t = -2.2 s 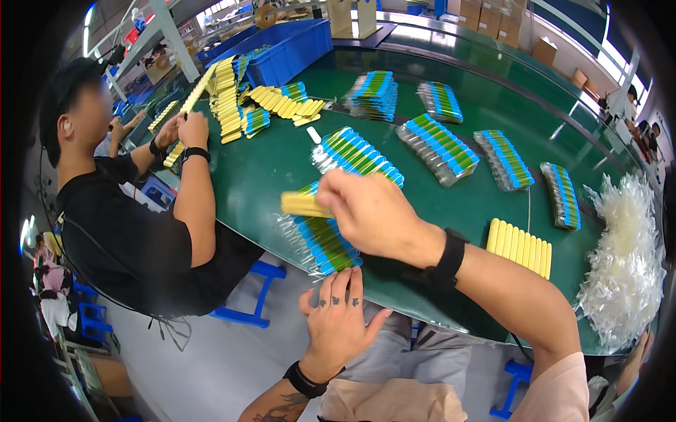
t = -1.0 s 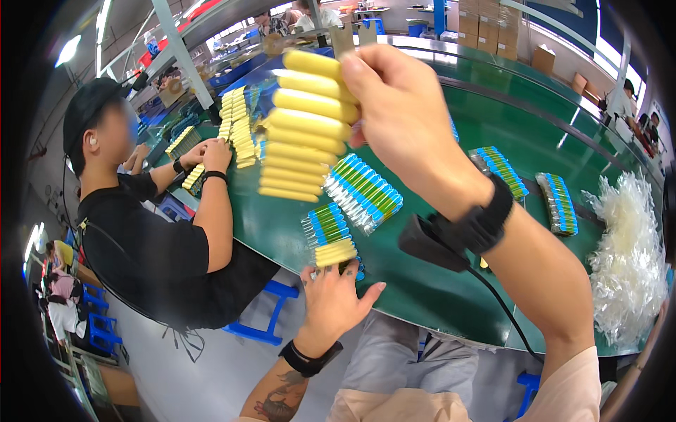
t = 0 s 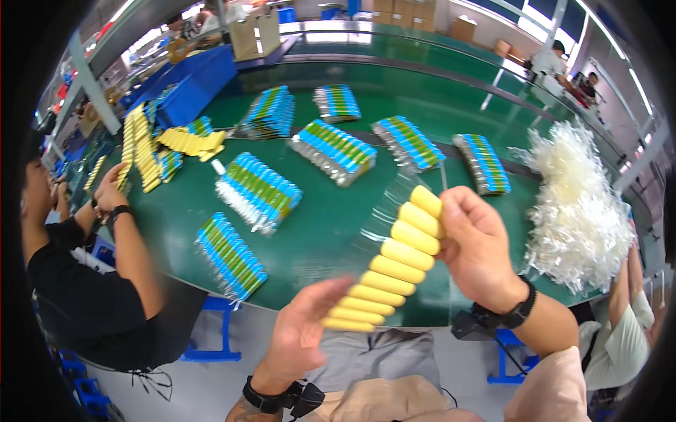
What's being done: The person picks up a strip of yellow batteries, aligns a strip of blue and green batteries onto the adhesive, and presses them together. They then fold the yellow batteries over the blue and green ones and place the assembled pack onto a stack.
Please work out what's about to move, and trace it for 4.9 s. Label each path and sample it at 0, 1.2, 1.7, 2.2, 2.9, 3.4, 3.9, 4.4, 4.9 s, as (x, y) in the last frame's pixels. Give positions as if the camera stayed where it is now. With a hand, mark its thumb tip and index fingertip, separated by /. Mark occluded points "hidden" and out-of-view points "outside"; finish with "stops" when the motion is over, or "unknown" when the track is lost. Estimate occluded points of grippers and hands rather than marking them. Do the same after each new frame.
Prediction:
strip of yellow, blue and green sticks: (393, 269) (439, 321) (438, 319) (436, 327) (439, 317) (415, 288) (419, 288) (418, 285) (416, 282)
small light blue stick tool: hidden (500, 284) (494, 288) (489, 291) (482, 295) hidden hidden hidden hidden
clear plastic wrapper strip: (387, 211) (436, 295) (436, 294) (436, 294) (436, 294) hidden hidden hidden hidden
left hand: (329, 327)/(334, 276) (394, 318)/(402, 312) (373, 325)/(388, 316) (365, 292)/(376, 283) (400, 344)/(411, 311) (408, 289)/(403, 291) (409, 288)/(402, 292) (402, 280)/(402, 283) (410, 290)/(405, 287)
right hand: (451, 196)/(436, 208) (485, 326)/(480, 319) (495, 298)/(498, 285) (404, 304)/(406, 298) (491, 298)/(488, 294) (416, 300)/(417, 288) (415, 301)/(419, 294) (414, 302)/(410, 298) (416, 296)/(419, 284)

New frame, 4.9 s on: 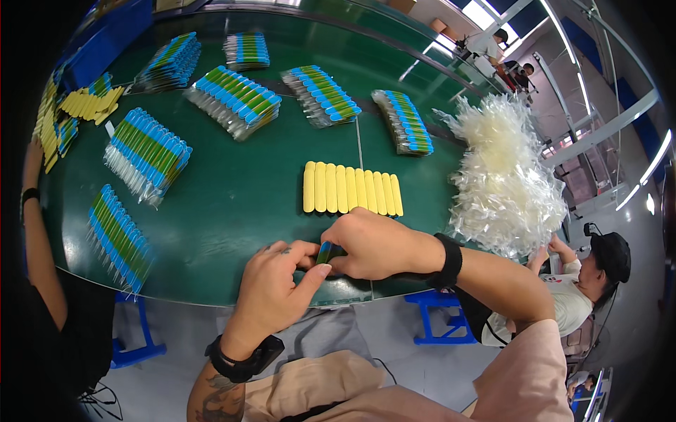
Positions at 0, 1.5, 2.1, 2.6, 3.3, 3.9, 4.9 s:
strip of yellow, blue and green sticks: (330, 253) (347, 264) (354, 265) (356, 260) (362, 266) (357, 263) (359, 207)
left hand: (323, 263)/(318, 260) (319, 261)/(316, 262) (317, 262)/(315, 262) (316, 262)/(313, 266) (316, 259)/(318, 258) (315, 282)/(325, 265) (321, 201)/(313, 168)
right hand: (331, 269)/(333, 255) (361, 278)/(360, 262) (365, 278)/(368, 261) (372, 271)/(387, 257) (372, 262)/(393, 251) (405, 275)/(398, 259) (395, 198)/(393, 181)

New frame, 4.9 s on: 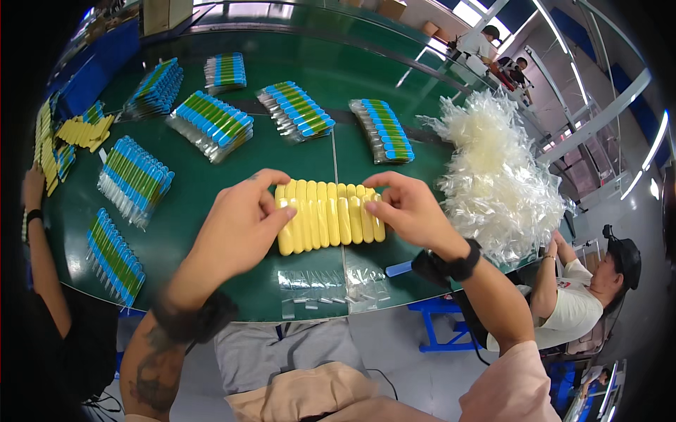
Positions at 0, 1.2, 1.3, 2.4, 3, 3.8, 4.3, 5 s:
strip of yellow, blue and green sticks: (332, 220) (327, 202) stops
small light blue stick tool: (399, 269) (399, 269) (399, 269) (399, 269) (399, 269) (399, 269) (403, 259) (406, 246)
clear plastic wrapper strip: (333, 287) (304, 306) (301, 304) (335, 283) (582, 200) hidden hidden hidden
left hand: (289, 217)/(282, 185) (258, 269)/(264, 248) (256, 269)/(263, 248) (272, 279)/(281, 262) (277, 291)/(284, 277) stops
right hand: (369, 209)/(367, 191) (306, 311)/(295, 273) (305, 308)/(295, 273) (328, 268)/(345, 268) (605, 168)/(601, 171) (463, 256)/(455, 242) (444, 266)/(440, 261) (386, 250)/(392, 239)

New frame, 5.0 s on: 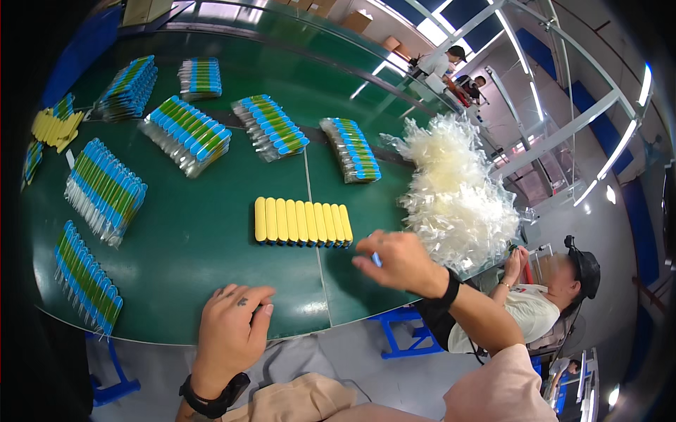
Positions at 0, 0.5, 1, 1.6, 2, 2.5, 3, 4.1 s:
left hand: (264, 308)/(270, 295) (266, 306)/(272, 293) (266, 304)/(271, 293) (260, 305)/(263, 290) (258, 299)/(262, 286) (261, 297)/(263, 287) (256, 311)/(257, 299) (97, 313)/(95, 309)
right hand: (360, 264)/(365, 254) (319, 305)/(354, 288) (322, 308)/(359, 293) (328, 330)/(350, 307) (322, 326)/(341, 309) (305, 335)/(320, 308) (303, 341)/(315, 310) (157, 351)/(118, 300)

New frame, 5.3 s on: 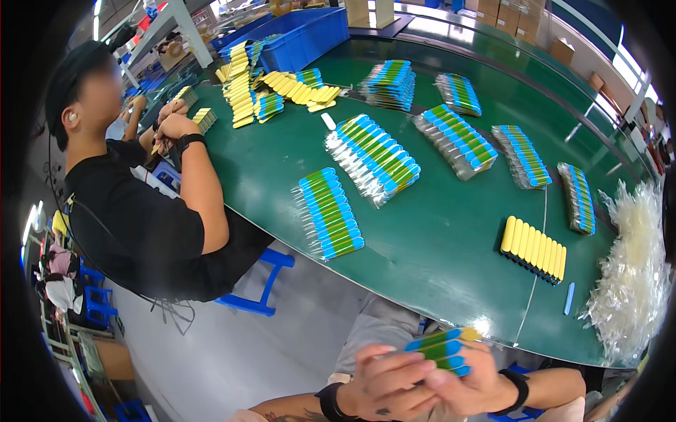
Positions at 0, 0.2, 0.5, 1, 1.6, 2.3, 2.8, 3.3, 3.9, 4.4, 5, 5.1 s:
strip of yellow, blue and green sticks: (441, 351) (468, 370) (482, 399) (518, 345) (512, 335) (517, 326) (511, 329) (517, 336) (522, 330) (516, 302) (507, 306) (510, 302)
small light blue stick tool: (569, 299) (569, 299) (569, 299) (569, 299) (569, 299) (525, 321) hidden hidden (548, 327) hidden hidden hidden
left hand: (431, 395)/(422, 382) outside/(440, 394) (428, 400)/(442, 383) (477, 332)/(491, 326) (460, 350)/(472, 318) (479, 301)/(483, 297) (479, 295)/(485, 290) (475, 295)/(481, 290) (478, 339)/(492, 311) (501, 297)/(493, 294) (498, 303)/(487, 305) (500, 301)/(488, 304)
right hand: (424, 379)/(422, 361) (465, 404)/(462, 396) (510, 412)/(506, 405) (544, 362)/(540, 352) (558, 336)/(564, 318) (533, 326)/(540, 323) (503, 321)/(507, 315) (494, 316)/(502, 315) (557, 330)/(557, 324) (516, 326)/(524, 301) (497, 315)/(505, 309) (500, 312)/(509, 305)

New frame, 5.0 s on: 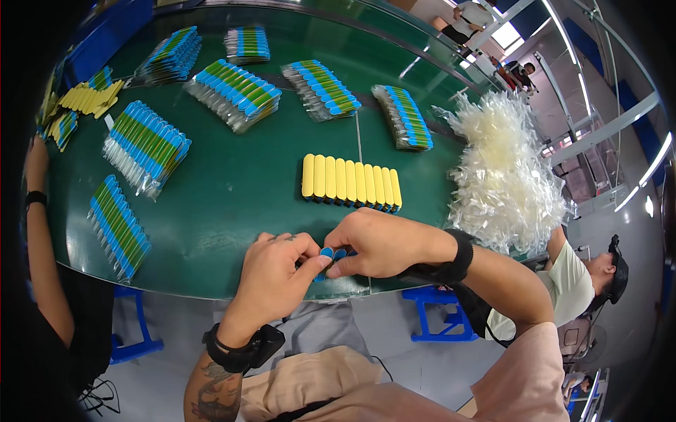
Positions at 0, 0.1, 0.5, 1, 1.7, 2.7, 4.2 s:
strip of yellow, blue and green sticks: (336, 258) (338, 252) (339, 260) (348, 257) (355, 258) (360, 257) (356, 180)
left hand: (325, 257)/(314, 263) (325, 255)/(314, 262) (323, 255)/(312, 260) (323, 255)/(311, 260) (323, 257)/(313, 261) (316, 283)/(326, 263) (296, 233)/(294, 196)
right hand: (330, 271)/(338, 260) (332, 266)/(343, 253) (338, 274)/(358, 256) (358, 272)/(374, 253) (369, 258)/(396, 251) (403, 270)/(396, 250) (365, 263)/(367, 222)

